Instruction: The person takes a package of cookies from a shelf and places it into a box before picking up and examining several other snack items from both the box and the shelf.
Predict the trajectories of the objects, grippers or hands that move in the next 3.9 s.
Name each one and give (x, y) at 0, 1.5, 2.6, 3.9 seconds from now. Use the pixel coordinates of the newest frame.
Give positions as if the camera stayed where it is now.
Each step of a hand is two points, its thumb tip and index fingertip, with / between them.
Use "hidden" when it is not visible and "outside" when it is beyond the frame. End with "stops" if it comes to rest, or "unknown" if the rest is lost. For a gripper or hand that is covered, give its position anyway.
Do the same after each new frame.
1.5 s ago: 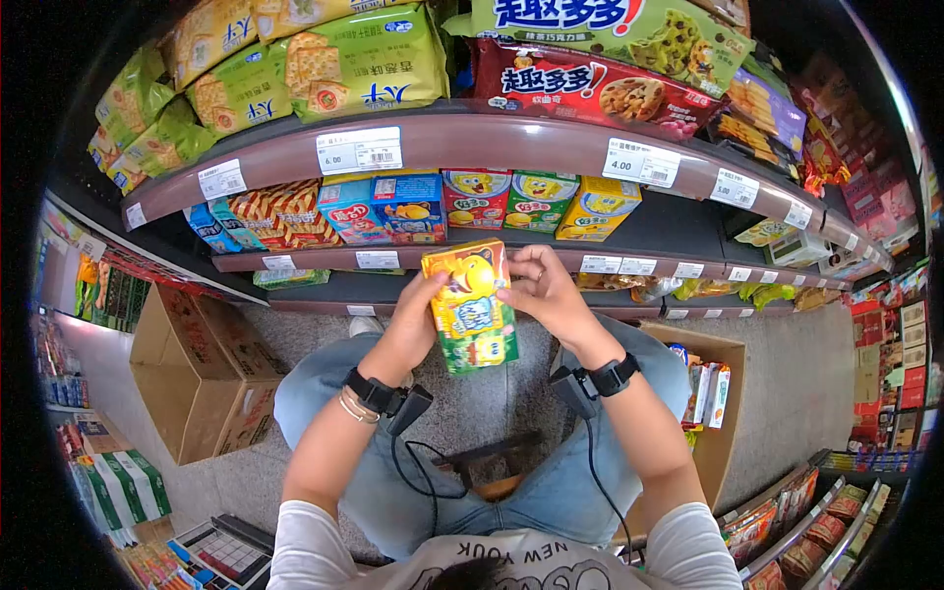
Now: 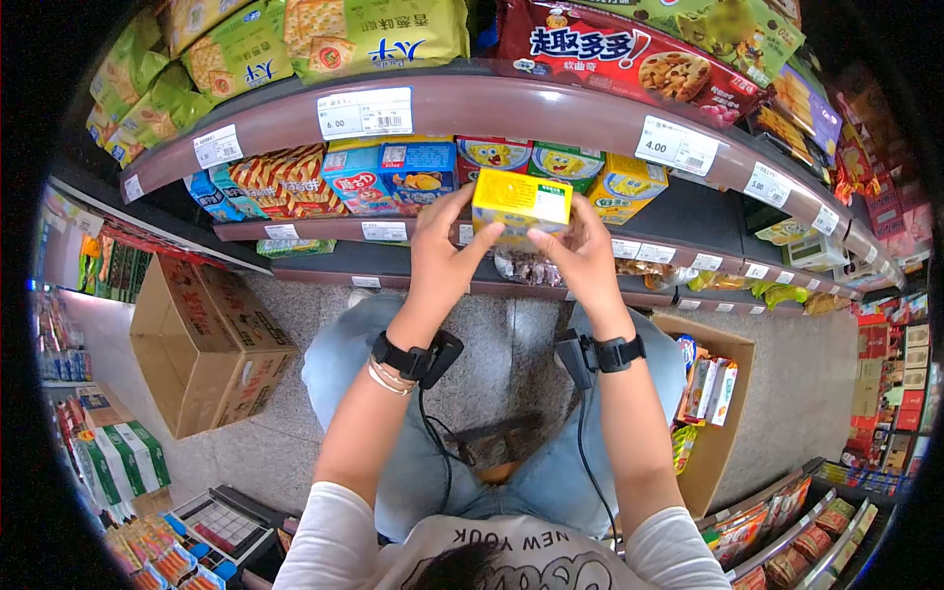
yellow snack box: (521, 206) (499, 173) (488, 180) (488, 180)
left hand: (488, 226)/(469, 185) (493, 232)/(458, 176) (508, 250)/(502, 224) (675, 402)/(674, 400)
right hand: (533, 235)/(550, 197) (525, 213)/(543, 172) (538, 242)/(543, 223) (610, 446)/(613, 445)

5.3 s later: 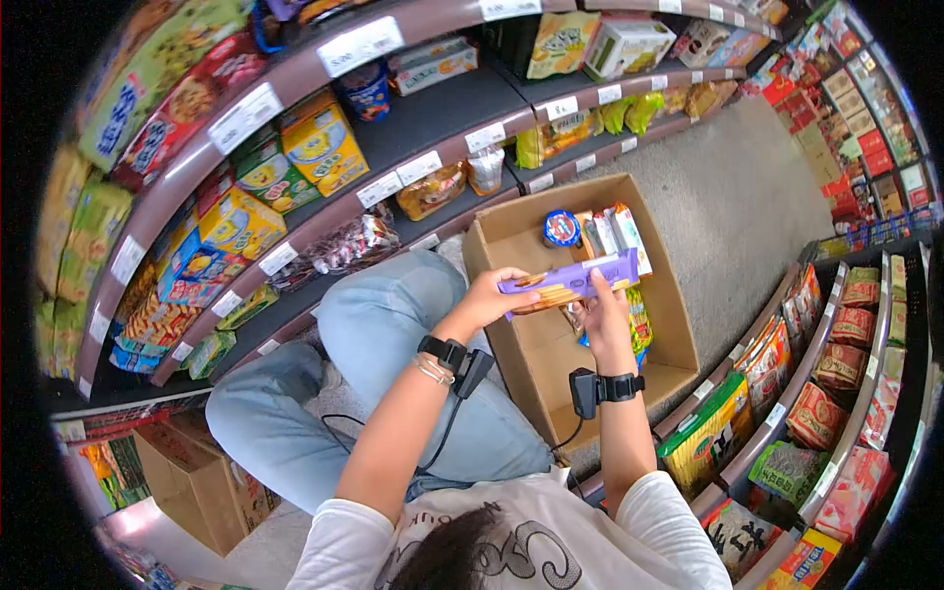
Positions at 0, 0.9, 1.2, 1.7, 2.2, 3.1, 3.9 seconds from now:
purple Franzzi cookie pack: (569, 285) (292, 308) (285, 303) (295, 314) (294, 313) (292, 306) (278, 307)
left hand: (539, 299)/(537, 284) (243, 310)/(253, 287) (235, 316)/(246, 298) (271, 313)/(261, 307) (314, 319)/(277, 295) (248, 316)/(265, 311) (250, 331)/(228, 313)
right hand: (597, 274)/(599, 270) (326, 288)/(330, 275) (313, 274)/(317, 271) (314, 314)/(310, 298) (299, 329)/(292, 298) (327, 276)/(330, 265) (307, 322)/(312, 269)

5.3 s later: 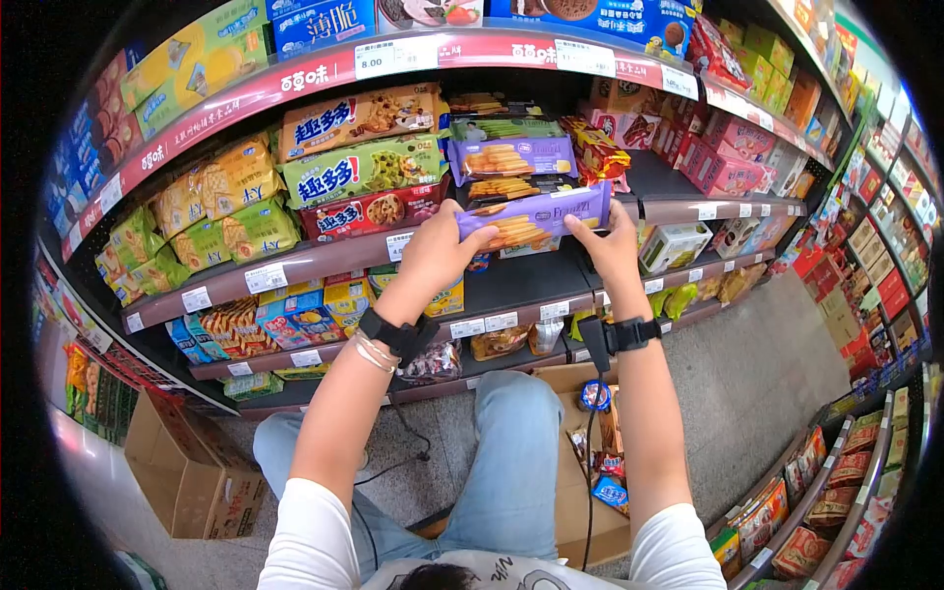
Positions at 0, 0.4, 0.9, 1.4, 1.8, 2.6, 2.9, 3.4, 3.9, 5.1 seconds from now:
purple Franzzi cookie pack: (534, 220) (540, 176) (545, 111) (526, 119) (530, 123) (528, 125) (529, 125) (518, 141) (528, 140) hidden
left hand: (493, 232)/(460, 220) (504, 187)/(476, 156) (493, 116)/(483, 98) (488, 119)/(484, 113) (491, 116)/(491, 108) (494, 120)/(489, 110) (489, 119)/(490, 109) (488, 132)/(488, 130) (499, 124)/(500, 118) (601, 435)/(597, 436)
right hand: (569, 217)/(585, 204) (571, 176)/(594, 164) (560, 117)/(594, 96) (540, 118)/(573, 94) (548, 123)/(576, 101) (523, 171)/(523, 146) (525, 180)/(518, 147) (532, 165)/(529, 143) (533, 169)/(544, 135) (603, 463)/(601, 463)

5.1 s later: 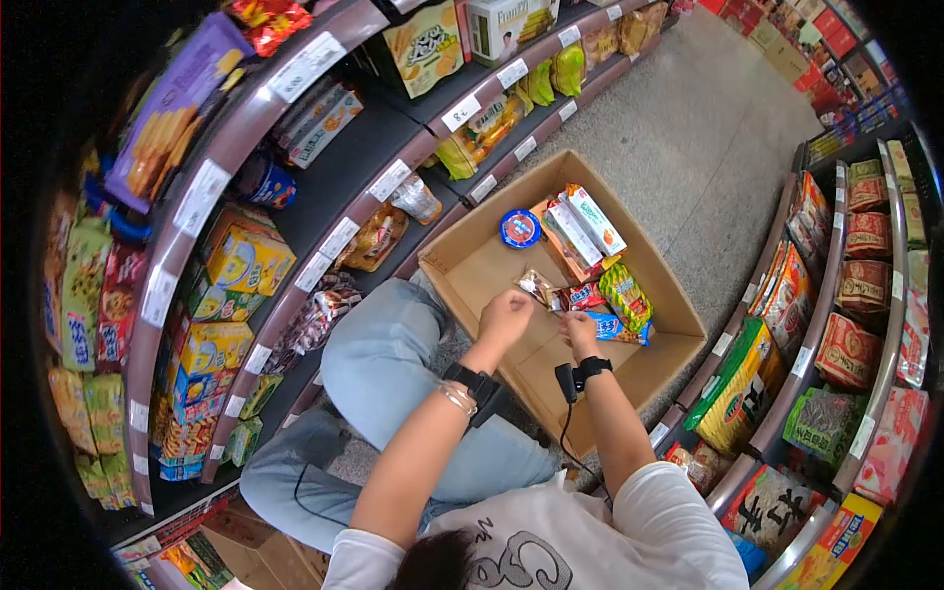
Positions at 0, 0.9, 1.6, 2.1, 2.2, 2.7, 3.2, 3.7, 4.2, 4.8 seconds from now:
beige Franzzi cookie pack: hidden (558, 300) (445, 318) (250, 412) (237, 412) (253, 407) (257, 412) (267, 413) (265, 418) (248, 416)
left hand: (530, 303)/(527, 303) (533, 292)/(527, 292) (433, 369)/(435, 340) (233, 428)/(229, 402) (218, 421)/(219, 408) (227, 427)/(242, 414) (243, 420)/(239, 416) (275, 408)/(260, 408) (255, 430)/(255, 412) (226, 434)/(234, 419)
right hand: (565, 314)/(563, 314) (554, 298)/(545, 305) (455, 373)/(452, 346) (263, 396)/(263, 370) (248, 407)/(243, 378) (249, 372)/(253, 368) (251, 399)/(254, 388) (265, 424)/(258, 407) (267, 392)/(262, 375) (244, 384)/(256, 387)

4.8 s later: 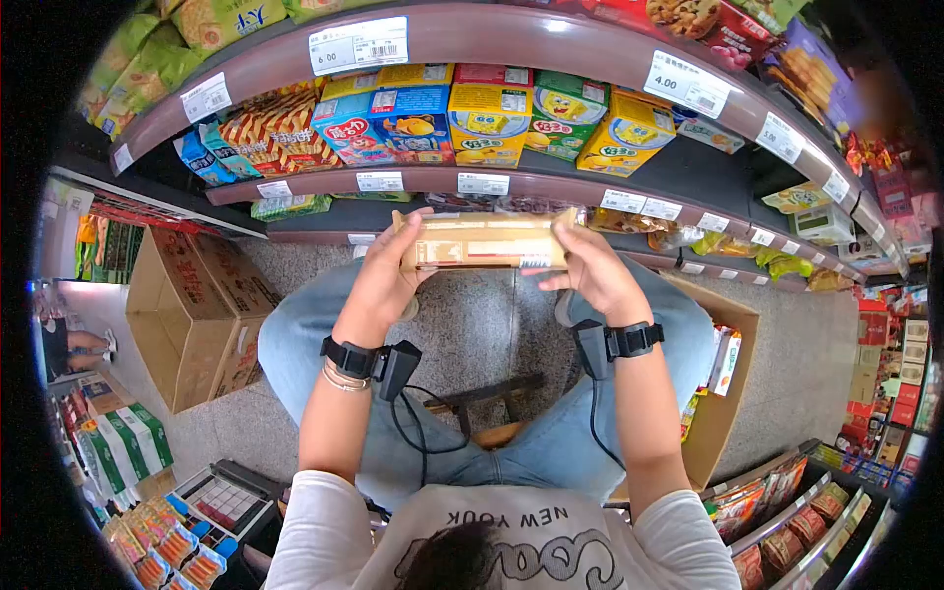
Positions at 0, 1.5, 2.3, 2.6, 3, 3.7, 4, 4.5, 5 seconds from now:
beige Franzzi cookie pack: (484, 240) (671, 321) hidden (854, 43) (813, 19) (805, 16) (822, 23) (835, 41) (835, 41)
left hand: (412, 217)/(432, 213) (640, 383)/(633, 289) (908, 139)/(866, 91) (856, 138)/(824, 107) (847, 149)/(823, 122) (832, 154)/(814, 138) (838, 109)/(826, 97) (854, 239)/(849, 232) (724, 340)/(721, 337)
right hand: (558, 226)/(535, 232) (618, 445)/(659, 419) unknown

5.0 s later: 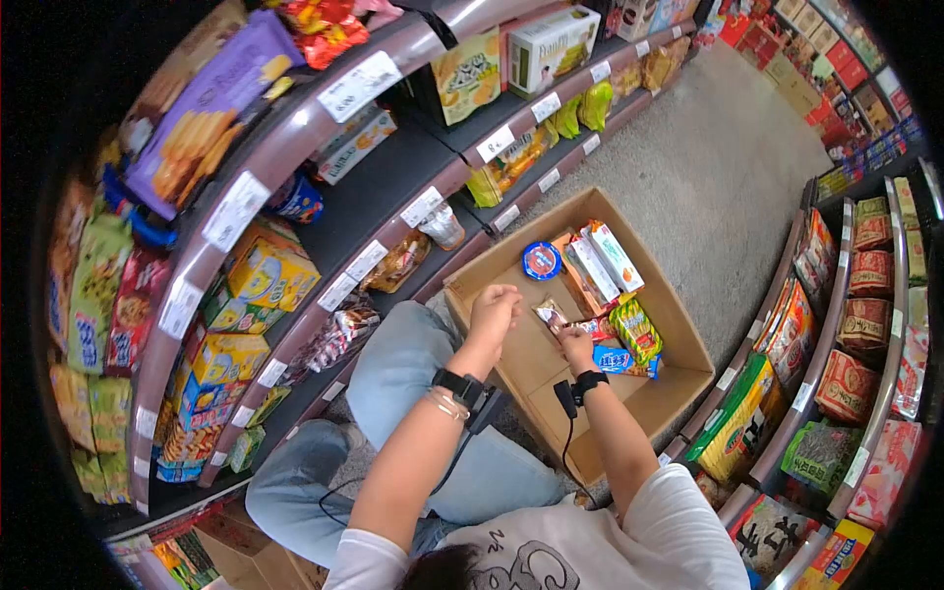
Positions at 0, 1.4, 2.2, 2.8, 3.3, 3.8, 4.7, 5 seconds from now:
beige Franzzi cookie pack: (555, 319) (548, 321) (455, 367) (337, 399) (350, 403) (338, 398) stops
left hand: (515, 292)/(516, 289) (551, 315)/(536, 294) (348, 403)/(368, 390) (252, 441)/(262, 428) (266, 443)/(270, 433) (306, 438)/(265, 434) (274, 463)/(285, 446) (276, 455)/(285, 439)
right hand: (559, 331)/(560, 331) (540, 341)/(556, 310) (507, 399)/(499, 378) (298, 404)/(302, 411) (307, 429)/(310, 418) (306, 442)/(308, 428) (309, 412)/(315, 395) (312, 411)/(316, 395)

